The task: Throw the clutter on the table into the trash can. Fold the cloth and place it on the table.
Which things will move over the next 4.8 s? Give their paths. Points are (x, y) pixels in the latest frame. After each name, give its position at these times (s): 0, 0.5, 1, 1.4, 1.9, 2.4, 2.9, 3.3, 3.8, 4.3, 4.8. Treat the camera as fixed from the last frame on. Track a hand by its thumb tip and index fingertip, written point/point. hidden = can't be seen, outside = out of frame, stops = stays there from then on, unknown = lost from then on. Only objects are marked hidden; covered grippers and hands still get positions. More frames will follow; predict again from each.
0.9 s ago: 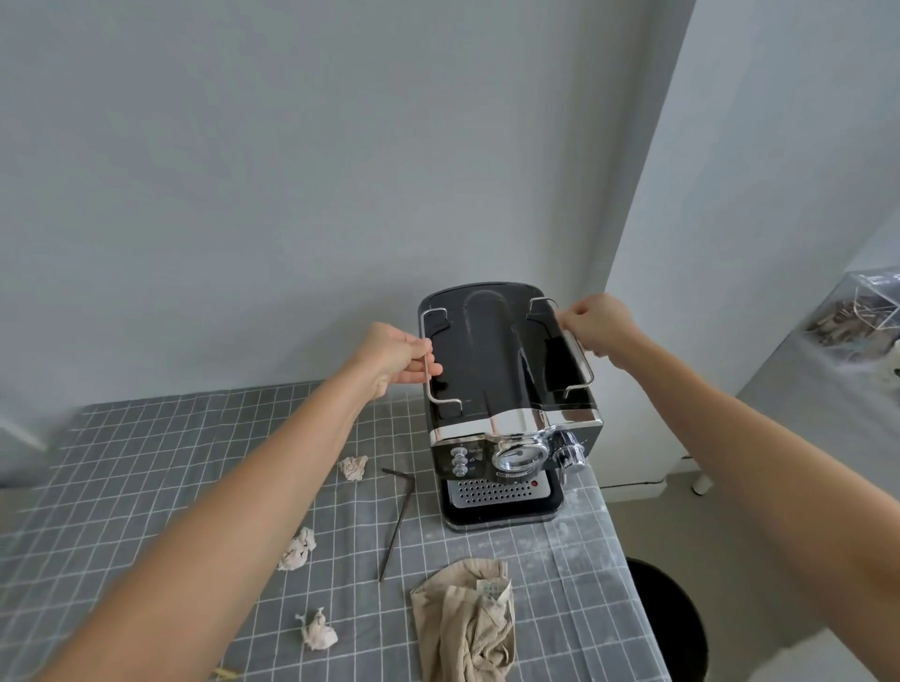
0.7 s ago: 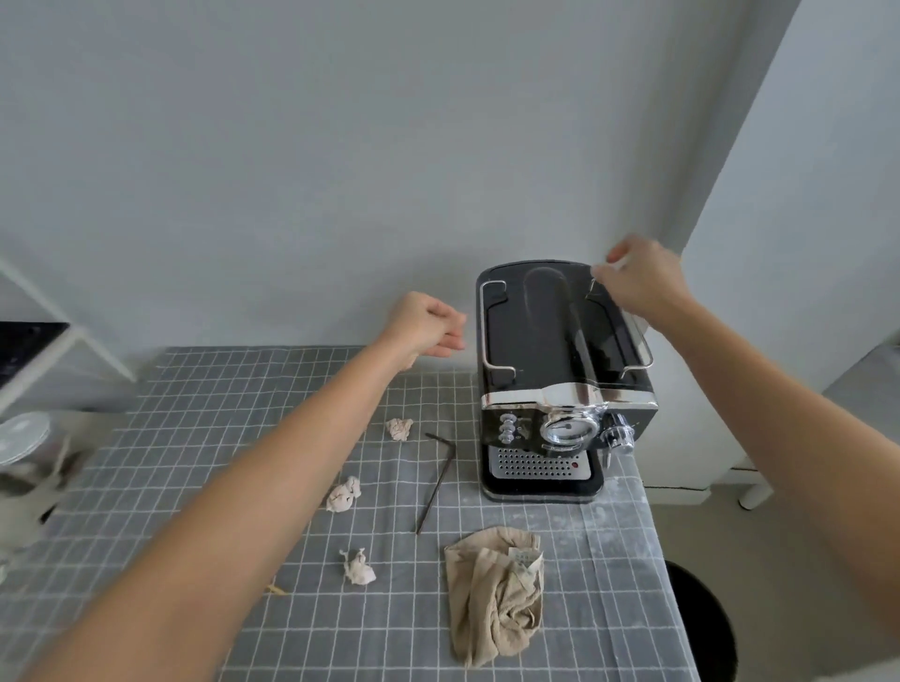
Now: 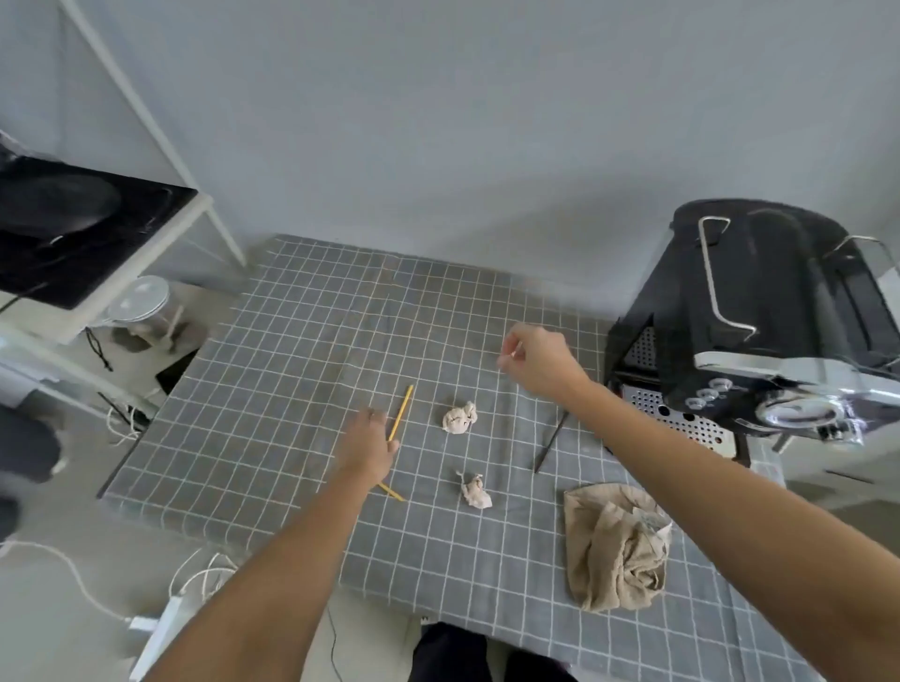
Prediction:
yellow bent straw: (397, 423) (401, 413) (468, 406) (516, 468) (514, 340) (550, 356) (647, 461) outside (878, 631) hidden hidden
dark brown bent straw: (551, 440) (551, 440) (551, 440) (564, 419) (575, 426) (581, 413) (718, 520) outside hidden hidden hidden
crumpled paper ball: (518, 363) (518, 363) (518, 363) (518, 363) (518, 363) hidden hidden hidden (882, 604) hidden hidden
crumpled paper ball: (458, 418) (452, 425) hidden hidden hidden hidden hidden hidden (897, 639) hidden hidden
crumpled paper ball: (475, 491) (475, 491) (475, 491) (480, 495) hidden hidden hidden hidden (862, 620) hidden hidden
left hand: (396, 440)/(384, 421) (388, 452)/(383, 450) (472, 449)/(454, 437) (498, 512)/(480, 489) (511, 373)/(496, 377) (527, 376)/(526, 368) (651, 496)/(649, 503) outside (884, 578)/(852, 592) (882, 545)/(834, 552) (659, 481)/(657, 466)
right hand: (506, 354)/(505, 355) (464, 435)/(436, 407) (554, 411)/(547, 407) (545, 423)/(564, 439) (571, 432)/(570, 438) (575, 422)/(574, 447) (706, 519)/(698, 515) outside outside/(896, 642) outside/(874, 644) (777, 552)/(763, 558)

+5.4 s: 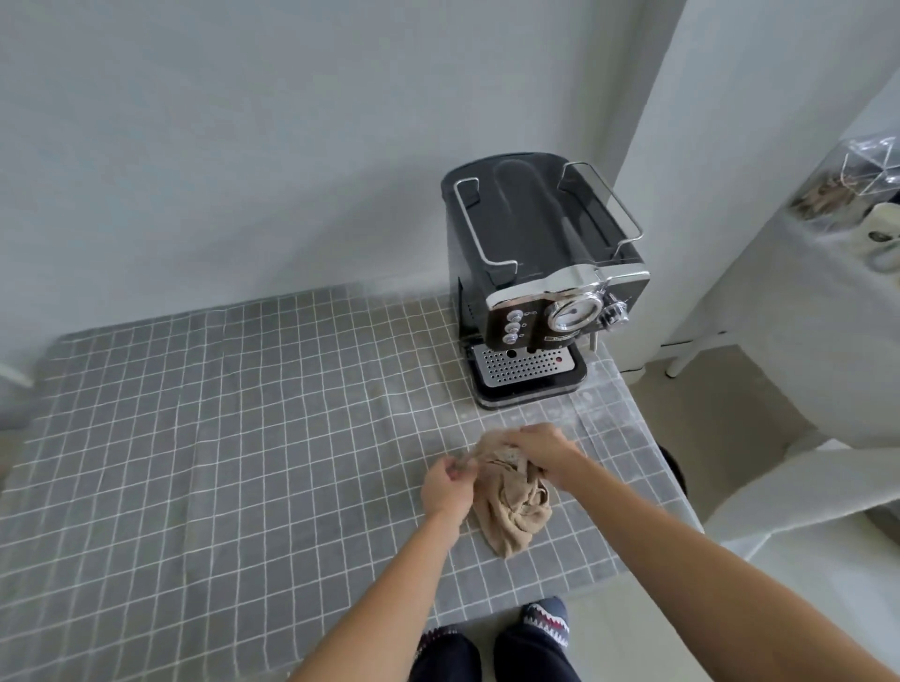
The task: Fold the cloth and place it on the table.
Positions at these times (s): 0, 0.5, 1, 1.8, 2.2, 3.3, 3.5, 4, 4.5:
beige cloth: (509, 495) (447, 463) (370, 346) (400, 530) (418, 522) (354, 523) (362, 529) (458, 492) (602, 479)
left hand: (475, 458)/(462, 457) (419, 449)/(414, 446) (220, 350)/(230, 346) (316, 545)/(319, 545) (445, 463)/(446, 433) (334, 468)/(357, 442) (381, 488)/(378, 465) (466, 457)/(465, 442) (607, 442)/(601, 429)
right hand: (496, 441)/(503, 451) (444, 368)/(473, 397) (474, 257)/(459, 270) (493, 484)/(505, 505) (504, 526)/(522, 543) (405, 538)/(407, 535) (398, 554)/(413, 547) (515, 508)/(513, 515) (661, 497)/(663, 500)

